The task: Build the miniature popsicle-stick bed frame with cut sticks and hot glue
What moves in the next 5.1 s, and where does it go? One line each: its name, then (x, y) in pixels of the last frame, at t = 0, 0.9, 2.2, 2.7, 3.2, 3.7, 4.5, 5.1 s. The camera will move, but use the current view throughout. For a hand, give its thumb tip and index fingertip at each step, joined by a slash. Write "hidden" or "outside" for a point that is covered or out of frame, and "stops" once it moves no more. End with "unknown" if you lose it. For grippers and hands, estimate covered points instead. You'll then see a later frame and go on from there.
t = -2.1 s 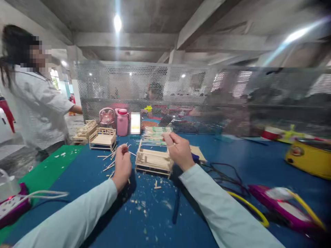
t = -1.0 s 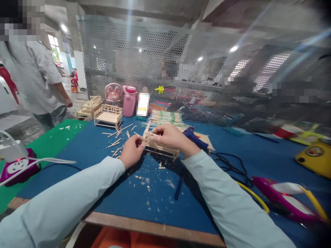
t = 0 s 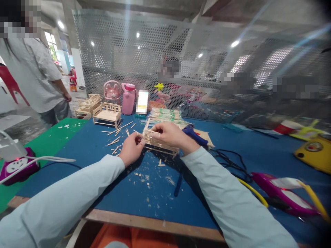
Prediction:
left hand: (143, 141)/(144, 140) (144, 140)/(144, 127) (132, 132)/(132, 124) (150, 137)/(150, 128) (148, 130)/(152, 129) (202, 235)/(207, 213) unknown
right hand: (151, 134)/(151, 138) (152, 133)/(156, 133) (220, 112)/(208, 131) (167, 146)/(157, 143) (200, 130)/(187, 144) (198, 134)/(194, 139) outside (158, 154)/(163, 141)

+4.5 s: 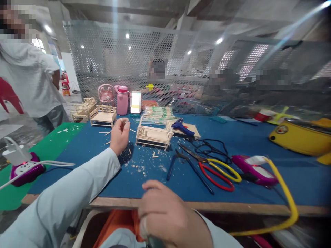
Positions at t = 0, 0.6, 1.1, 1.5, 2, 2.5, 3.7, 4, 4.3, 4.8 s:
short thin wooden stick: hidden hidden hidden hidden hidden hidden hidden (138, 132) (147, 138) (159, 133)
right hand: (149, 221)/(139, 236) (150, 146)/(155, 135) (164, 152)/(166, 138) (184, 140)/(187, 138) (172, 147)/(171, 143) (169, 154)/(169, 159) (142, 140)/(142, 135) (146, 136)/(143, 133) (150, 140)/(151, 143) (155, 131)/(156, 135)

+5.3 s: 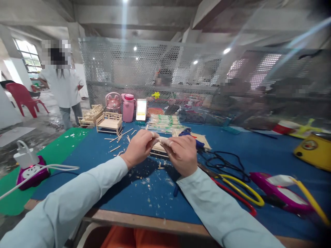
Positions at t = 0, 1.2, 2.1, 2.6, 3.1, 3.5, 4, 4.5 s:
left hand: (155, 139)/(157, 138) (144, 139)/(148, 126) (141, 143)/(148, 128) stops

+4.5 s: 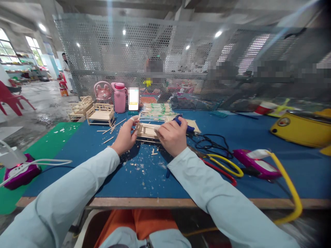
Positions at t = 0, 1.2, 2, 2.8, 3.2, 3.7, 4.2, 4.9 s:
blue-handled cutting pliers: hidden (178, 155) (188, 145) (173, 154) (174, 154) (167, 158) (178, 166) (174, 156)
short thin wooden stick: (153, 130) (155, 142) (175, 177) (160, 146) (160, 144) (159, 147) (164, 154) (158, 153)
left hand: (136, 131)/(139, 117) (151, 142)/(151, 148) (176, 175)/(174, 183) (162, 145)/(154, 145) (165, 148)/(159, 154) (158, 145)/(152, 164) (167, 153)/(157, 170) (157, 145)/(157, 151)
right hand: (157, 129)/(159, 133) (191, 159)/(194, 163) (175, 163)/(163, 148) (180, 164)/(166, 152) (179, 163)/(167, 153) (177, 163)/(171, 154) (191, 187)/(181, 179) (169, 163)/(177, 144)

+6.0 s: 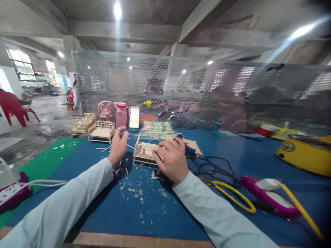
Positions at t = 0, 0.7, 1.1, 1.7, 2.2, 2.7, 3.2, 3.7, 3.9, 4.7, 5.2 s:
short thin wooden stick: (158, 155) (146, 147) (145, 147) (144, 147) (143, 146) (146, 148) stops
left hand: (127, 133)/(126, 129) (138, 152)/(148, 137) (143, 149)/(147, 136) (142, 149)/(146, 134) (129, 147)/(133, 134) (138, 163)/(138, 148) (141, 156)/(138, 137) (144, 152)/(153, 130) (145, 151)/(152, 129) (141, 150)/(150, 127) (143, 151)/(149, 131)
right hand: (155, 151)/(155, 153) (150, 149)/(151, 154) (149, 148)/(151, 154) (145, 148)/(143, 136) (146, 148)/(144, 136) (153, 149)/(148, 143) (153, 150)/(147, 138) (153, 150)/(148, 137) (152, 150)/(148, 139) (154, 150)/(149, 135) (152, 150)/(149, 134)

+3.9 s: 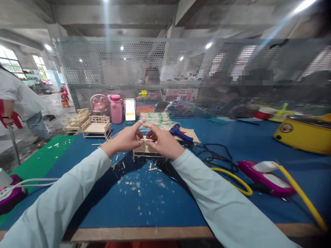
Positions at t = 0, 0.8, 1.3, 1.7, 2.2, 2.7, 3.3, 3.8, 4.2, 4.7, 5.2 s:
red and yellow handled scissors: (231, 180) (231, 180) (231, 180) (231, 180) (231, 180) (231, 180) (231, 180) (206, 175) (223, 186) (193, 182) (174, 182)
short thin wooden stick: (145, 140) (145, 140) (144, 140) (146, 140) (145, 140) (147, 142) (149, 148) (152, 168) (154, 169) (153, 160) (151, 157)
left hand: (141, 143)/(147, 120) (136, 142)/(145, 118) (139, 143)/(144, 122) (141, 142)/(145, 124) (141, 142)/(145, 125) (143, 146)/(140, 154) (154, 148)/(151, 154) (156, 161)/(152, 165) (157, 164)/(153, 168) (157, 166)/(155, 162) (154, 161)/(156, 162)
right hand: (148, 142)/(143, 130) (150, 141)/(145, 127) (148, 141)/(144, 126) (154, 143)/(145, 125) (150, 142)/(145, 126) (150, 144)/(143, 125) (153, 145)/(143, 123) (212, 184)/(203, 170) (229, 194)/(217, 176) (178, 184)/(179, 174) (159, 181)/(155, 166)

